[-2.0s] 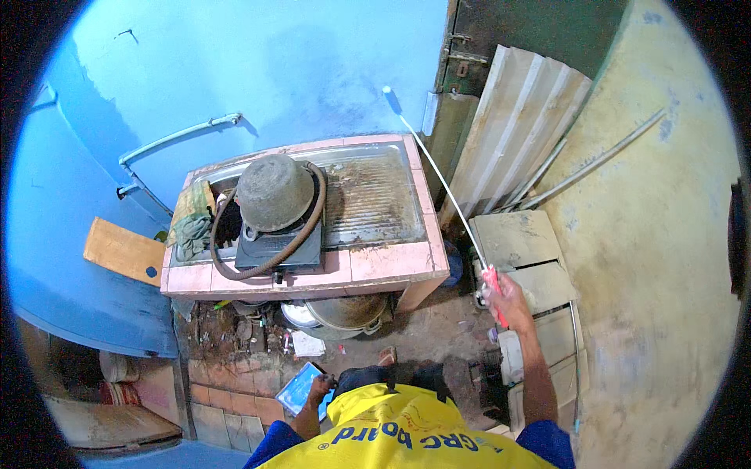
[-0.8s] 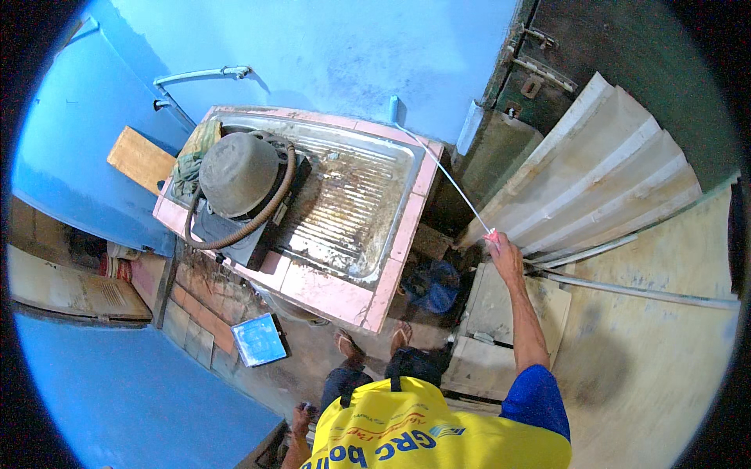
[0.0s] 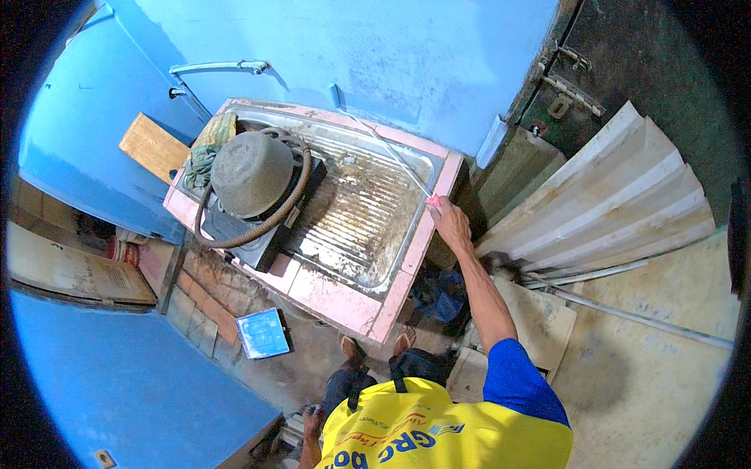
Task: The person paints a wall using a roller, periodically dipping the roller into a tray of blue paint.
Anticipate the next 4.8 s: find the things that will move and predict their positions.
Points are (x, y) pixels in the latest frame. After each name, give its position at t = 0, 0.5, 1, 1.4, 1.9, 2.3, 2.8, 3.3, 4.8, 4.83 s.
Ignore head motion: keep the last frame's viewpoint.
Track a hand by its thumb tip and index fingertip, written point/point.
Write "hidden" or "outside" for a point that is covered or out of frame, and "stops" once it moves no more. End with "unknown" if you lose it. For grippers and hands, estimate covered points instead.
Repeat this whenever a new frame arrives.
long paint roller with red handle: (394, 155) (444, 179) (406, 163) (364, 148) (341, 138) (408, 163) (480, 205) (501, 217) (480, 210) (480, 209)
left hand: (321, 406)/(322, 408) (319, 397)/(322, 398) (319, 396)/(322, 398) (319, 400)/(320, 401) (317, 407)/(319, 410) (318, 398)/(321, 399) (321, 387)/(322, 387) stops
right hand: (431, 208)/(441, 204) (485, 247)/(492, 241) (447, 224)/(457, 222) (405, 202)/(414, 193) (375, 184)/(386, 175) (447, 227)/(455, 225) (511, 280)/(518, 274) (529, 301)/(533, 292) (511, 286)/(518, 276) (510, 286)/(517, 276)

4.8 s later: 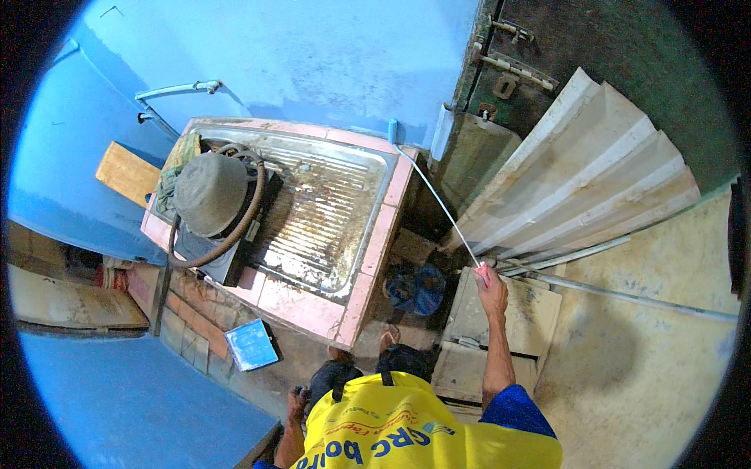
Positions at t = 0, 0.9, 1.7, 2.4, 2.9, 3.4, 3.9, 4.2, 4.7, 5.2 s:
long paint roller with red handle: (440, 203) (421, 195) (446, 210) (463, 211) (424, 192) (465, 204) (391, 176) (351, 159) (303, 150) (271, 139)
left hand: (304, 389)/(307, 389) (306, 388)/(308, 390) (304, 383)/(308, 384) (307, 382)/(310, 382) (310, 384)/(312, 384) (310, 380)/(312, 380) (309, 386)/(309, 385) (308, 389)/(310, 387) (298, 396)/(301, 399) (291, 397)/(293, 400)
right hand: (479, 279)/(486, 267) (461, 267)/(466, 258) (482, 287)/(488, 276) (499, 293)/(503, 285) (466, 264)/(473, 254) (504, 288)/(510, 278) (434, 243)/(444, 237) (396, 221)/(407, 217) (346, 195)/(357, 188) (308, 174)/(321, 165)

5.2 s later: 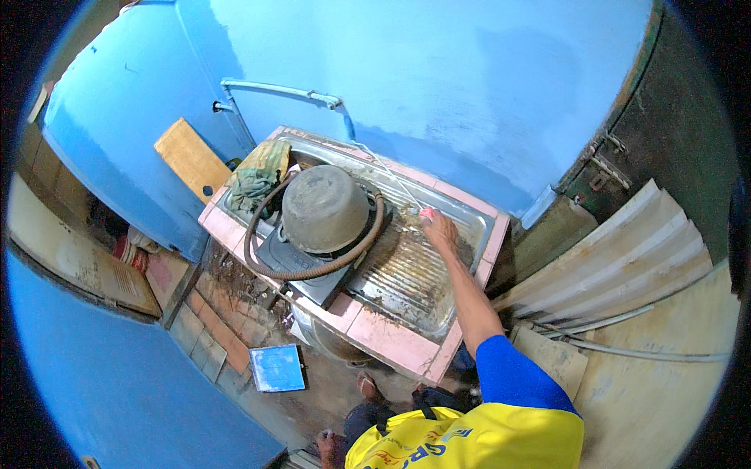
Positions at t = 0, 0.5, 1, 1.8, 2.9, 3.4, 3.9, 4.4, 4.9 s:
long paint roller with red handle: (393, 176) (454, 206) (518, 250) (557, 272) (522, 240) (486, 217) (446, 193) (398, 170) (408, 175)
left hand: (331, 428)/(333, 431) (335, 424)/(337, 425) (347, 412)/(347, 413) (358, 407)/(357, 408) (351, 408)/(352, 410) (343, 411)/(344, 414) (331, 413)/(333, 414) (325, 418)/(328, 420) (323, 417)/(326, 418)
right hand: (425, 218)/(434, 213) (487, 265)/(493, 261) (542, 319)/(548, 313) (572, 347)/(574, 342) (547, 315)/(551, 310) (518, 282)/(521, 282) (482, 254)/(489, 256) (433, 217)/(444, 218) (442, 228)/(451, 223)

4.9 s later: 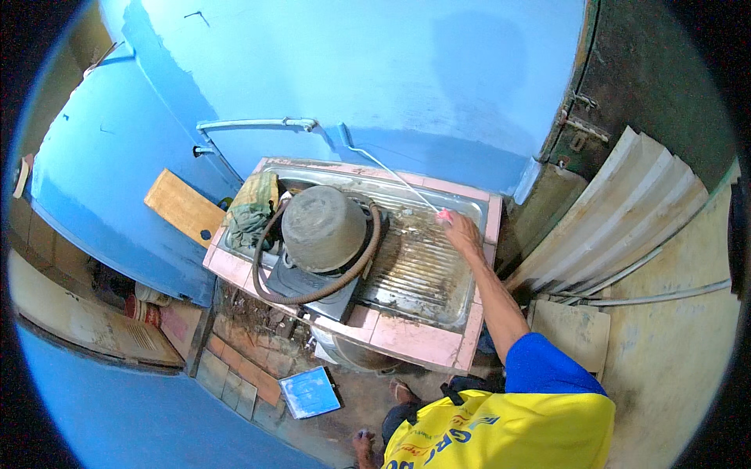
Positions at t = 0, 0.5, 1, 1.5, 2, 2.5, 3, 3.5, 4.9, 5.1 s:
long paint roller with red handle: (399, 177) (485, 204) (545, 234) (560, 244) (549, 245) (549, 250) (547, 265) (524, 294) (523, 255) (528, 254)
left hand: (365, 428)/(367, 428) (369, 413)/(371, 416) (388, 410)/(387, 412) (397, 407)/(396, 408) (399, 409)/(396, 409) (395, 408)/(393, 409) (393, 402)/(392, 403) (369, 399)/(369, 401) (346, 396)/(346, 397) (347, 392)/(347, 394)
right hand: (442, 221)/(450, 215) (527, 263)/(531, 260) (575, 300)/(579, 296) (586, 310)/(588, 307) (579, 304)/(583, 299) (576, 315)/(580, 308) (570, 338)/(568, 338) (524, 350)/(512, 355) (519, 289)/(511, 293) (525, 291)/(516, 294)

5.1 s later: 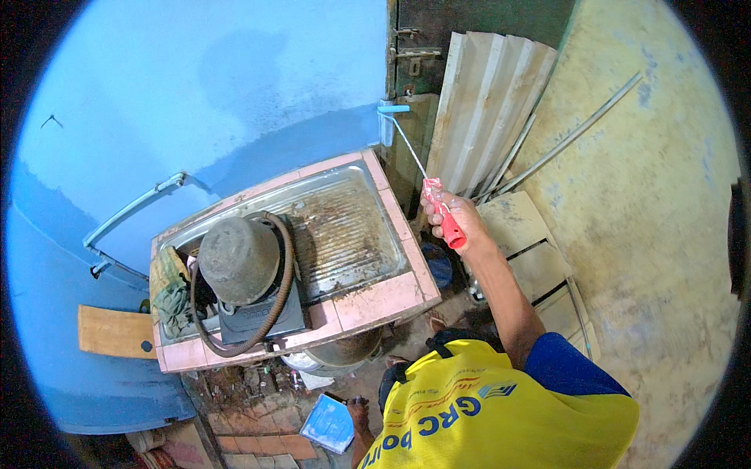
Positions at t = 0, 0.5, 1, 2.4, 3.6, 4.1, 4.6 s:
long paint roller with red handle: (417, 161) (420, 190) (417, 174) (451, 177) (428, 114) (416, 116) (419, 100)
left hand: (359, 396)/(361, 397) (360, 395)/(361, 396) (357, 393)/(360, 394) (365, 390)/(364, 391) (401, 385)/(402, 387) stops
right hand: (433, 189)/(428, 197) (441, 217)/(437, 222) (436, 201)/(432, 207) (502, 219)/(499, 215) (465, 78)/(464, 73) (439, 81)/(448, 70) (445, 57)/(452, 47)

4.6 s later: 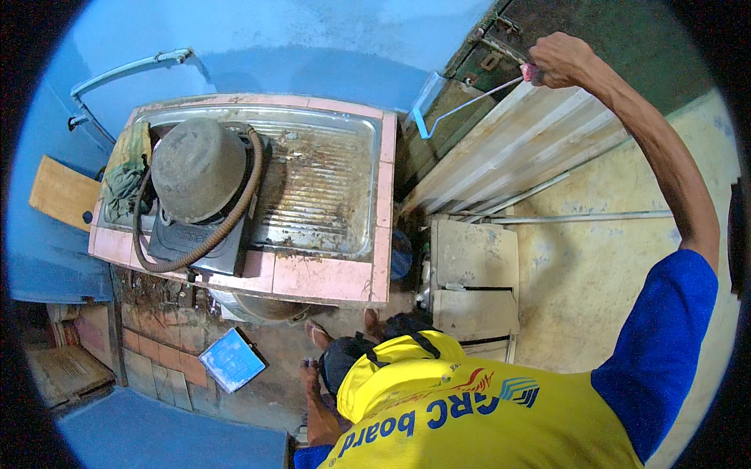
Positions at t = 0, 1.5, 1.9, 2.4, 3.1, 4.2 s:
long paint roller with red handle: (482, 96) (556, 87) (584, 131) (283, 298) (279, 399) (263, 358)
left hand: (312, 358)/(312, 360) (302, 359)/(302, 361) (284, 364)/(285, 367) (298, 378)/(300, 378) (322, 414)/(321, 412) (322, 409)/(320, 409)
right hand: (539, 72)/(551, 68) (661, 112)/(670, 98) (688, 253)/(685, 262) (465, 397)/(445, 380) (324, 404)/(325, 400) (282, 349)/(286, 343)

